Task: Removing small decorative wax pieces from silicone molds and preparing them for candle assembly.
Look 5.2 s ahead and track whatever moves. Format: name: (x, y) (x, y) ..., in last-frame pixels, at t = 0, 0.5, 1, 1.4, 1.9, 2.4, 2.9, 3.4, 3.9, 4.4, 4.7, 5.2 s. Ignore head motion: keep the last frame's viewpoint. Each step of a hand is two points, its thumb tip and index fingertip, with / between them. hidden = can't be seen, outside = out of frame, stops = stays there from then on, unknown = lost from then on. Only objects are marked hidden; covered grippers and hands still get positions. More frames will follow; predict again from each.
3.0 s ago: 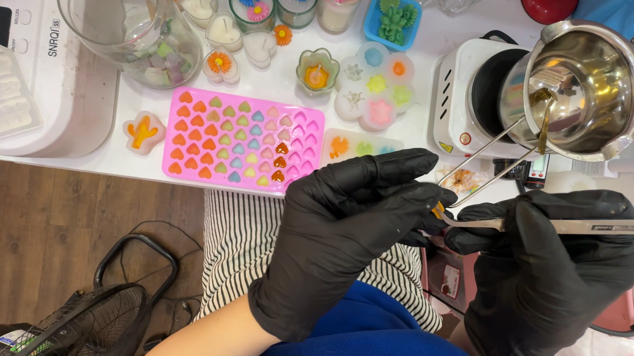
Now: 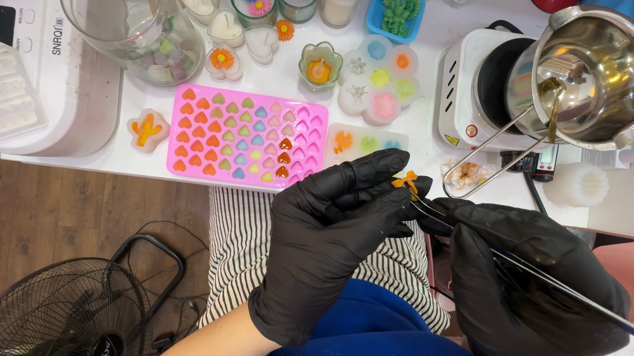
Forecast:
metal tweezers: hidden hidden hidden (505, 274) (494, 281) (507, 276) (492, 243) (484, 233) (479, 228) (472, 228) (474, 224) (481, 226)
small orange wax piece: (406, 182) (405, 180) (404, 178) (395, 166) (396, 166) (419, 178) (432, 184) (443, 190) (438, 189) stops
left hand: (398, 206)/(397, 158) (404, 203)/(398, 158) (394, 194)/(399, 152) (384, 179)/(385, 145) (382, 178)/(385, 144) (422, 220)/(426, 205) (414, 191)/(429, 180) (421, 200)/(436, 178) (418, 203)/(431, 180) (418, 203)/(432, 179) (414, 201)/(431, 179) (419, 203)/(431, 180)

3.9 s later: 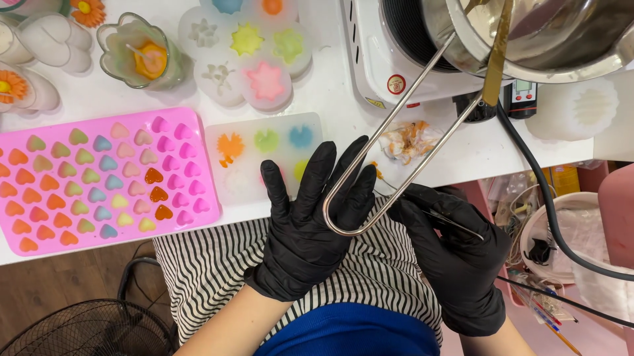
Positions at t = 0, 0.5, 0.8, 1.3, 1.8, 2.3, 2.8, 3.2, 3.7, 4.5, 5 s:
metal tweezers: (436, 213) (430, 211) (430, 208) (438, 210) (435, 223) (431, 226) (429, 229) (427, 224) (432, 221) (426, 216) (419, 219)
left hand: (357, 195)/(364, 163) (356, 195)/(365, 162) (351, 194)/(364, 162) (359, 194)/(365, 162) (358, 195)/(365, 162) (360, 199)/(366, 161) (356, 198)/(364, 162) (357, 200)/(362, 162) (363, 200)/(358, 162) stops
right hand: (404, 210)/(412, 189) (408, 203)/(410, 185) (405, 200)/(410, 184) (406, 200)/(409, 184) (400, 209)/(413, 196) (391, 216)/(404, 202) (392, 215)/(395, 203) (393, 213)/(398, 198) (397, 213)/(407, 196) (392, 209)/(400, 194) (388, 210)/(390, 193)

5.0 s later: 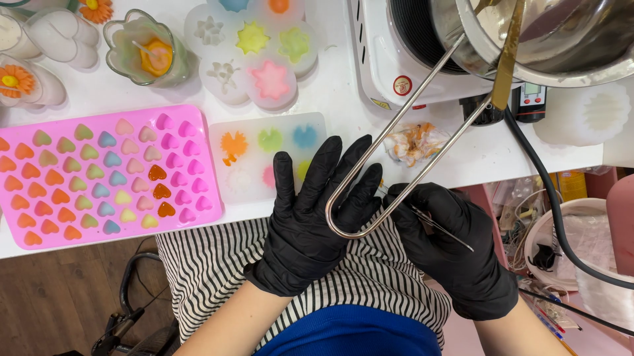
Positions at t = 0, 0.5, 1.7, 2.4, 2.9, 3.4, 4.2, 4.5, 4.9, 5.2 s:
metal tweezers: (428, 220) (429, 223) (444, 222) (440, 225) (442, 228) (436, 231) (436, 226) (448, 221) (458, 226) (460, 232)
left hand: (373, 201)/(371, 161) (365, 199)/(374, 164) (365, 200)/(377, 164) (364, 200)/(377, 166) (362, 202)/(376, 166) (361, 202)/(375, 167) (363, 202)/(378, 168) (359, 203)/(377, 167) (374, 206)/(375, 170) (373, 186)/(384, 157)
right hand: (396, 210)/(398, 193) (395, 206)/(395, 193) (402, 203)/(413, 193) (395, 206)/(404, 197) (393, 208)/(409, 204) (389, 208)/(401, 199) (391, 201)/(395, 194) (398, 214)/(409, 197) (434, 209)/(418, 197) (419, 210)/(424, 198)

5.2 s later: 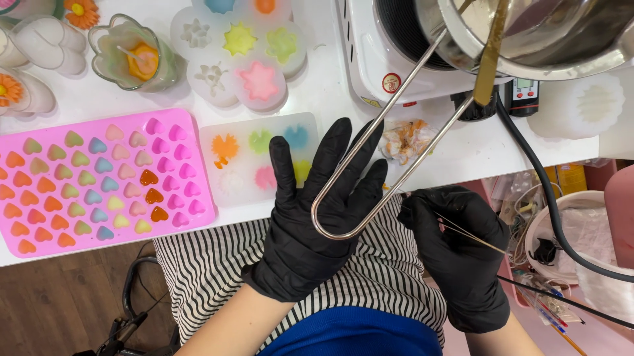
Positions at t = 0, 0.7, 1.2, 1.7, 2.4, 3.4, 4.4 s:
metal tweezers: (458, 229) (435, 251) (443, 249) (446, 237) (450, 231) (452, 225) (466, 229)
left hand: (368, 186)/(379, 156) (353, 211)/(379, 175) (358, 210)/(380, 174) (366, 204)/(381, 170) (369, 205)/(386, 172) (364, 203)/(388, 173) (374, 205)/(381, 178)
right hand: (417, 208)/(421, 196) (403, 223)/(419, 215) (412, 229)/(435, 212) (403, 226)/(423, 205) (408, 224)/(422, 199) (410, 220)/(422, 196) (424, 218)/(435, 197)

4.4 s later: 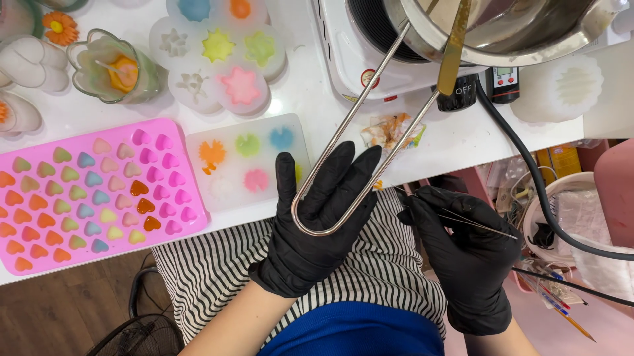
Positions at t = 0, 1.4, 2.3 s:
metal tweezers: (459, 220) (456, 215) (456, 206)
small orange wax piece: (377, 184) (377, 179) (353, 171)
left hand: (365, 201)/(370, 174) (363, 195)/(370, 172) (338, 181)/(338, 148)
right hand: (417, 211)/(427, 190) (409, 209)/(415, 186) (423, 199)/(435, 180)

